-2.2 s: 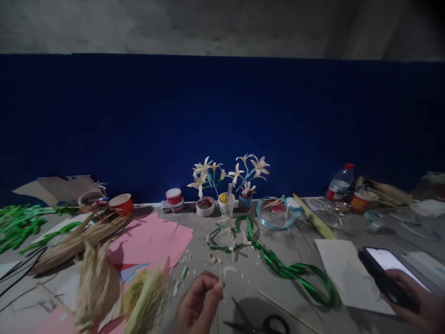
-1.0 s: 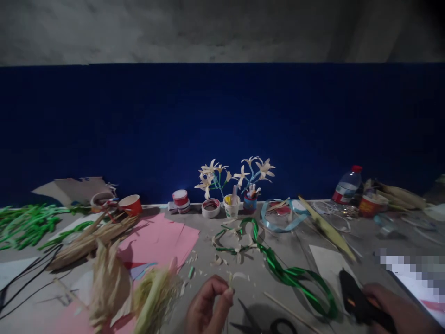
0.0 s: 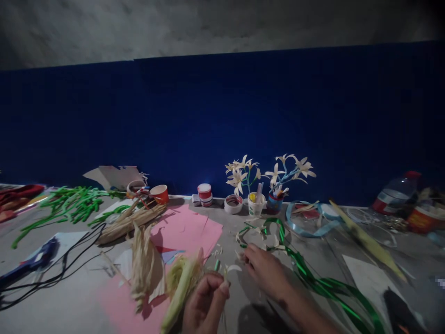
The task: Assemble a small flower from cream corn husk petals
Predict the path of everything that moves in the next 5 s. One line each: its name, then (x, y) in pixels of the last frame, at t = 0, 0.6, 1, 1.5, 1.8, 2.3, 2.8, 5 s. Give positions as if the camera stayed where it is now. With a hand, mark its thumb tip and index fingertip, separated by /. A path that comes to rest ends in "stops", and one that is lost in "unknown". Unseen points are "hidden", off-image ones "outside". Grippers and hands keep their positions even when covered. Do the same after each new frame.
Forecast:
small corn husk flower on a thin stem: (251, 277) (259, 278) (274, 285) (283, 290) (283, 292) (283, 292) (283, 293) (287, 301)
cream corn husk petal: (239, 256) (279, 288) (309, 288) (287, 282) (286, 279) (286, 276) (291, 286) (294, 294)
right hand: (240, 264)/(240, 259) (283, 291)/(277, 279) (313, 301)/(318, 304) (291, 289)/(296, 293) (290, 282)/(295, 287) (288, 278)/(292, 286) (290, 293)/(288, 268) (307, 304)/(311, 303)

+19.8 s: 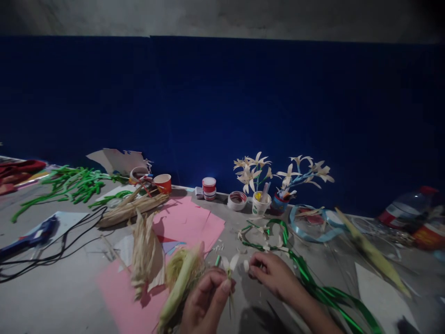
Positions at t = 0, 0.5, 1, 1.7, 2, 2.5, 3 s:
small corn husk flower on a thin stem: (229, 272) (228, 274) (223, 273) (226, 274) (259, 281) (278, 291) (287, 303)
cream corn husk petal: (246, 266) (239, 283) (237, 281) (245, 279) (276, 293) (293, 295) (309, 328)
left hand: (229, 280)/(229, 295) (229, 280)/(227, 293) (225, 279)/(223, 293) (229, 283)/(226, 294) (260, 290)/(257, 305) (278, 301)/(276, 310) (287, 316)/(282, 324)
right hand: (249, 267)/(252, 269) (251, 294)/(245, 292) (251, 289)/(242, 292) (246, 279)/(249, 283) (278, 290)/(281, 292) (296, 296)/(299, 303) (300, 328)/(304, 323)

